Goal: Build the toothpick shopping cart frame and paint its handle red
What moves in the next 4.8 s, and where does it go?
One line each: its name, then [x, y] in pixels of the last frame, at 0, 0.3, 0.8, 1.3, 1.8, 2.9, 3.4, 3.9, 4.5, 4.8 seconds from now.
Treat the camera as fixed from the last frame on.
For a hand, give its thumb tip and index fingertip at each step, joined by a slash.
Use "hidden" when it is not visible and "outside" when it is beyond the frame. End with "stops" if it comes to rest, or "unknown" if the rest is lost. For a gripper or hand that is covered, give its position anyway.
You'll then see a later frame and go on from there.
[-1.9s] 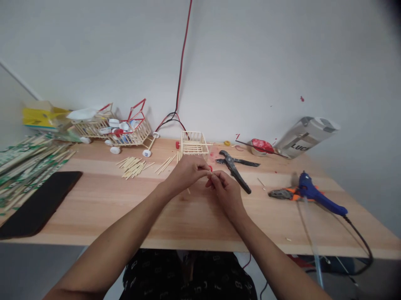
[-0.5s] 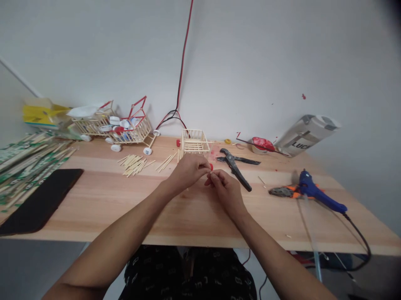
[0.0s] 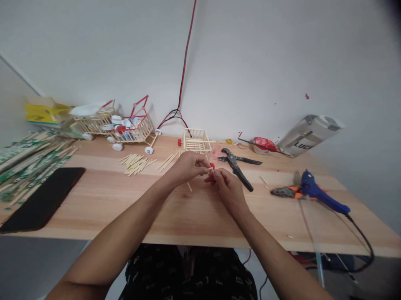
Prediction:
left hand: [209, 172]/[212, 171] [208, 174]/[210, 171] [212, 158]/[212, 164] [204, 172]/[200, 168] [200, 170]/[199, 171] [197, 168]/[196, 164] [198, 170]/[197, 168] [197, 169]/[195, 175] stops
right hand: [216, 171]/[210, 177] [217, 171]/[211, 173] [225, 167]/[222, 170] [229, 166]/[226, 168] [225, 167]/[222, 172] [220, 169]/[218, 164] [222, 168]/[220, 168] stops

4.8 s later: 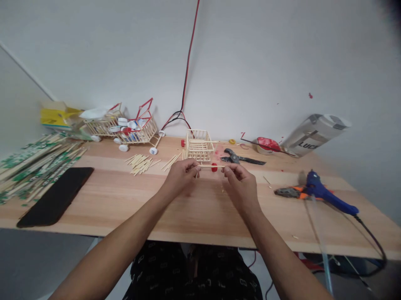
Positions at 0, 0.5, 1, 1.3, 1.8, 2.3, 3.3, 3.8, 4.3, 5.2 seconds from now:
U-shaped wooden stick handle: [211, 166] [210, 165] [210, 171] [209, 172] [210, 172] [210, 173] [208, 173] [208, 170] [197, 175] [208, 172]
left hand: [199, 169]/[198, 175] [199, 167]/[199, 172] [208, 174]/[213, 168] [207, 174]/[214, 171] [206, 175]/[212, 178] [207, 175]/[210, 180] [207, 174]/[211, 175] [204, 172]/[209, 166] [202, 171]/[204, 165] [207, 174]/[211, 171]
right hand: [226, 168]/[223, 169] [220, 170]/[218, 169] [213, 174]/[210, 175] [211, 176]/[208, 172] [212, 175]/[208, 177] [211, 176]/[208, 178] [212, 175]/[208, 176] [217, 171]/[210, 171] [229, 167]/[226, 171] [211, 176]/[208, 174]

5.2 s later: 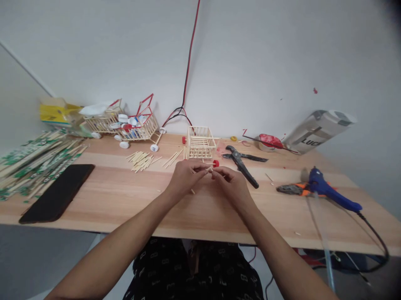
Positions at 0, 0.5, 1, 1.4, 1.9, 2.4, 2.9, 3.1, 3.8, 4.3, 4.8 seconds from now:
U-shaped wooden stick handle: [210, 168] [211, 171] [211, 171] [211, 171] [213, 165] [214, 164] [213, 165] [213, 166] [213, 155] [207, 125] [206, 126]
left hand: [208, 171]/[213, 168] [211, 172]/[216, 174] [210, 173]/[215, 177] [211, 176]/[209, 174] [199, 154]/[203, 159] [206, 167]/[206, 161] [204, 168]/[206, 161] [203, 168]/[205, 162] [204, 159]/[200, 154] [195, 130]/[196, 126] [193, 134]/[194, 125]
right hand: [213, 172]/[209, 171] [213, 172]/[210, 175] [213, 174]/[210, 176] [215, 171]/[210, 174] [227, 164]/[227, 172] [229, 163]/[228, 170] [228, 164]/[228, 172] [228, 164]/[228, 172] [230, 153]/[229, 160] [226, 125]/[223, 129] [226, 125]/[222, 129]

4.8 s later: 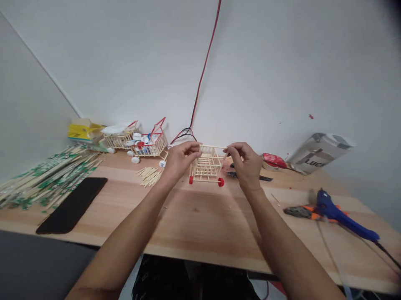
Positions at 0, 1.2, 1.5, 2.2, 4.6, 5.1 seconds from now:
U-shaped wooden stick handle: [213, 147] [212, 148] [213, 149] [214, 152] [218, 200] [215, 195]
blue hot glue gun: [328, 208] [328, 208] [328, 208] [328, 208] hidden [248, 179]
left hand: [202, 153]/[202, 145] [200, 152]/[202, 151] [199, 154]/[202, 152] [200, 155]/[204, 153] [212, 185]/[208, 183] [207, 183]/[204, 181]
right hand: [232, 147]/[228, 150] [229, 151]/[226, 150] [226, 154]/[224, 152] [231, 153]/[228, 152] unknown

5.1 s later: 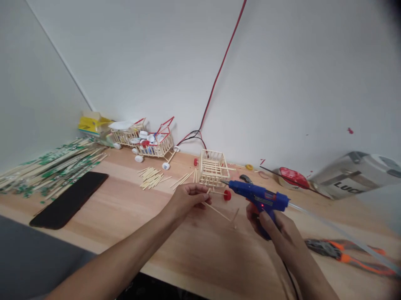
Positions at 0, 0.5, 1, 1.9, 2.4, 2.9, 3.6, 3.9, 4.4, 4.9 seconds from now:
blue hot glue gun: [261, 200] [249, 201] stops
right hand: [257, 210]/[248, 214] [248, 212]/[248, 231] [248, 212]/[249, 230] [246, 212]/[251, 232] stops

